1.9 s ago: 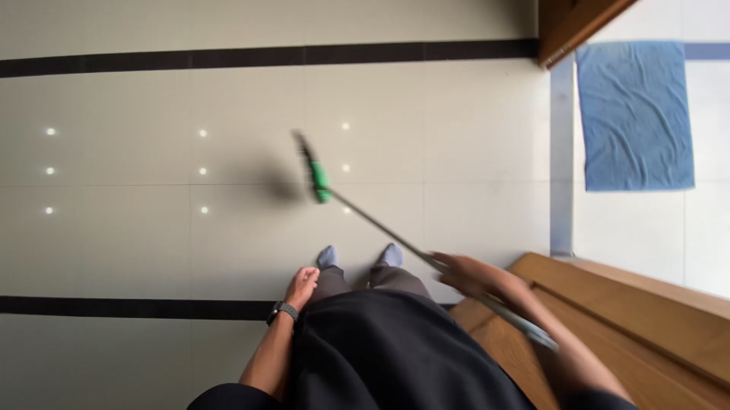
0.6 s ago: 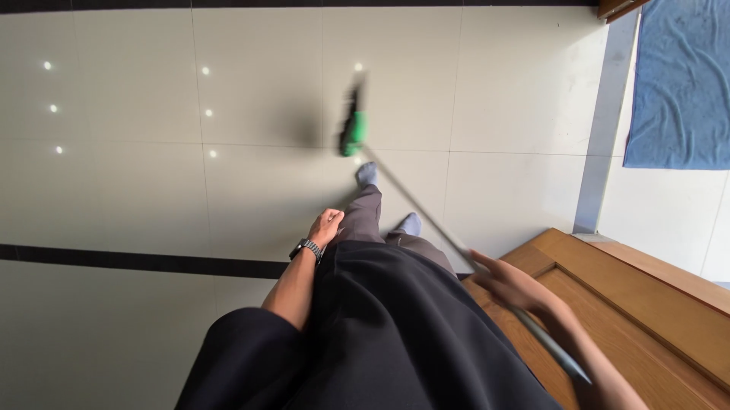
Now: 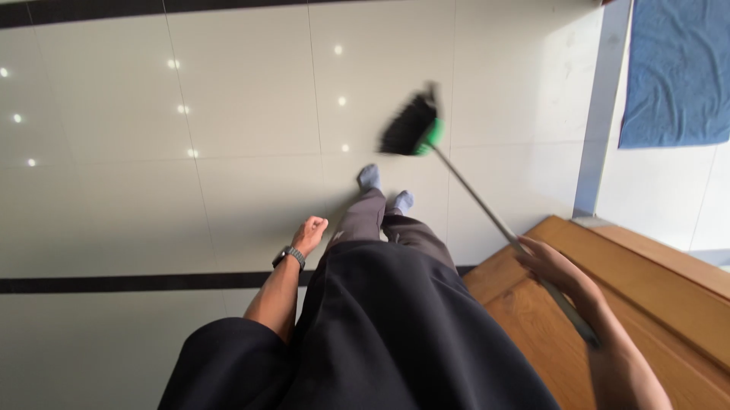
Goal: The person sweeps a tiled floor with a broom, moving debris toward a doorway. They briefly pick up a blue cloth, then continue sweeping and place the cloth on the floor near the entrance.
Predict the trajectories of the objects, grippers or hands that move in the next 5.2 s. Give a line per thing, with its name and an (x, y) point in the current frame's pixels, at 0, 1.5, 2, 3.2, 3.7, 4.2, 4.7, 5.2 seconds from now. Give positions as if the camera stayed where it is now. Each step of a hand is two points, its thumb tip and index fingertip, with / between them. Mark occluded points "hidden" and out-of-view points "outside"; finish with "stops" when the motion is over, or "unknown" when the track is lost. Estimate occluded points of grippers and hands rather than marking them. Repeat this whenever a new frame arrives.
broom with green head, black bristles and white handle: (473, 195) (422, 157) (251, 105) (397, 73) (306, 75) (488, 72) (324, 1) (539, 89)
left hand: (326, 218)/(323, 221) (246, 175)/(250, 181) (245, 166)/(247, 171) (292, 87)/(291, 93) (263, 94)/(264, 99) (267, 58)/(267, 65) (315, 59)/(309, 63) (402, 32)/(396, 37)
right hand: (516, 256)/(519, 239) (436, 215)/(443, 211) (307, 177)/(305, 145) (430, 151)/(431, 164) (346, 138)/(335, 123) (461, 131)/(460, 145) (357, 76)/(361, 62) (545, 146)/(541, 143)

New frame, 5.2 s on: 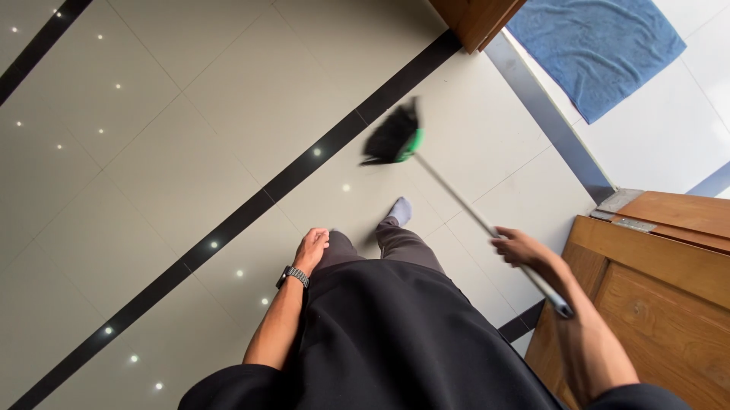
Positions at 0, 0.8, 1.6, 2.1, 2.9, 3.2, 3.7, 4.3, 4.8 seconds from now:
broom with green head, black bristles and white handle: (456, 197) (406, 126) (543, 113) (588, 194) (576, 172) (584, 191) (520, 182) (456, 173) (509, 168)
left hand: (328, 233)/(328, 233) (357, 177)/(350, 180) (370, 133)/(363, 139) (432, 83)/(424, 89) (470, 31)/(462, 36) (423, 25)/(413, 25) (462, 71)/(454, 72) (488, 34)/(477, 36) (575, 56)/(561, 58)
right hand: (492, 242)/(491, 233) (431, 177)/(432, 169) (551, 173)/(547, 168) (581, 240)/(573, 233) (553, 209)/(548, 207) (520, 209)/(522, 211) unknown

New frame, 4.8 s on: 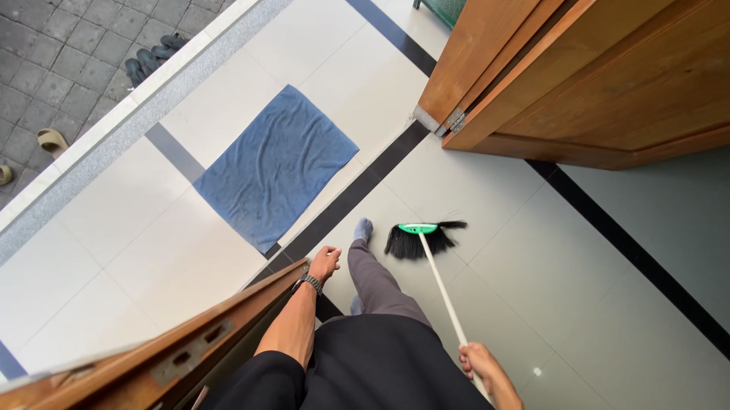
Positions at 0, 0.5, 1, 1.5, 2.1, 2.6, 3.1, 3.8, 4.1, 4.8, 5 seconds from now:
broom with green head, black bristles and white handle: (440, 285) (443, 260) (448, 242) (415, 226) (418, 229) (363, 161) (483, 277) (407, 168) (407, 187) (368, 184) (354, 183)
left hand: (341, 247)/(339, 250) (316, 205)/(310, 209) (298, 172)/(294, 175) (269, 147)/(265, 152) (262, 171)/(261, 178) (275, 175)/(271, 180) (253, 172)/(251, 179) (256, 181)/(253, 187) (269, 167)/(267, 174) (266, 181)/(263, 188) (281, 166)/(278, 170)
right hand: (460, 342)/(463, 350) (456, 314)/(456, 326) (458, 282)/(457, 290) (412, 259)/(407, 269) (415, 264)/(415, 277) (365, 203)/(368, 214) (482, 351)/(477, 354) (405, 206)/(407, 208) (398, 249)/(408, 246) unknown

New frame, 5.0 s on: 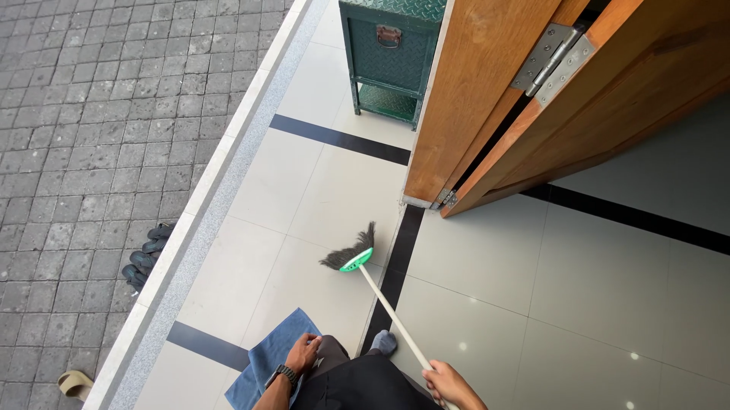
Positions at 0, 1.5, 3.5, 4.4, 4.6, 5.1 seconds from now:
broom with green head, black bristles and white handle: (392, 315) hidden (618, 310) (517, 375) (533, 381) (411, 265)
left hand: (319, 336)/(316, 338) (383, 275)/(371, 275) (443, 393)/(431, 397) (537, 378)/(534, 391) (556, 376)/(555, 387) (564, 373)/(561, 380)

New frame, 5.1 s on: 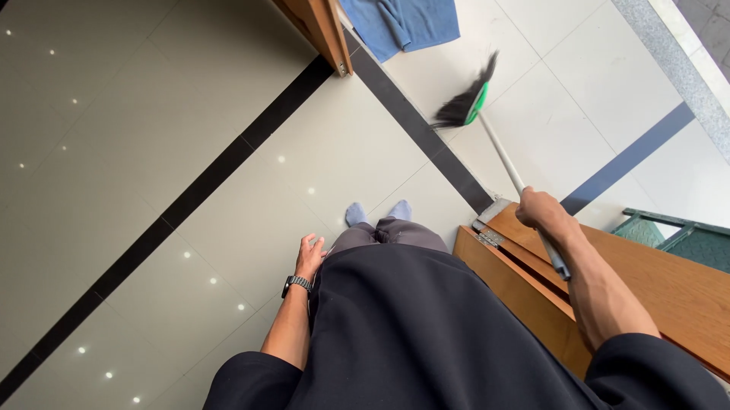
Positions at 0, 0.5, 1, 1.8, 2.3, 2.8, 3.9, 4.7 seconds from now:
broom with green head, black bristles and white handle: (504, 157) (352, 188) (509, 96) (554, 94) (668, 15) (547, 193) (541, 151) (665, 104)
left hand: (322, 238)/(313, 234) (312, 227)/(303, 227) (387, 185)/(368, 182) (409, 139)/(387, 140) (407, 138)/(387, 138) (447, 15)/(432, 16) outside outside
right hand: (525, 207)/(528, 211) (394, 221)/(405, 219) (550, 126)/(551, 128) (610, 130)/(598, 122) (665, 73)/(667, 70) (548, 252)/(547, 247) (519, 188)/(515, 198) (634, 136)/(626, 138)

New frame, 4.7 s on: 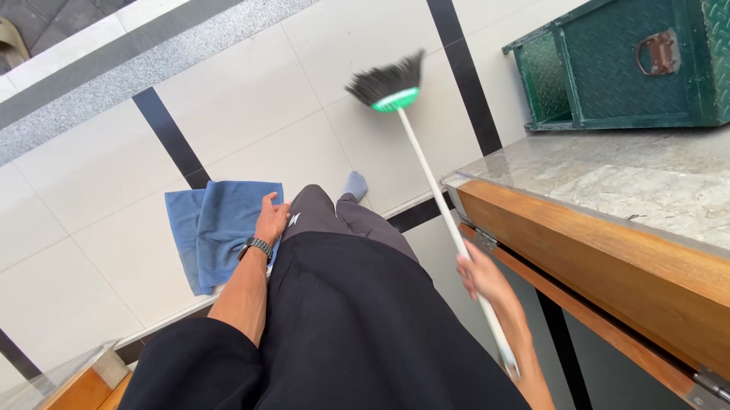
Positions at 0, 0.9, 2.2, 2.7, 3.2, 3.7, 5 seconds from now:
broom with green head, black bristles and white handle: (433, 186) (412, 82) (510, 119) outside outside outside outside
left hand: (288, 204)/(274, 195) (315, 154)/(300, 146) (307, 86)/(296, 91) (319, 42)/(306, 54) (350, 4)/(332, 16) outside (418, 109)/(409, 124)
right hand: (459, 258)/(454, 238) (429, 156)/(434, 137) (530, 170)/(536, 164) outside outside outside outside

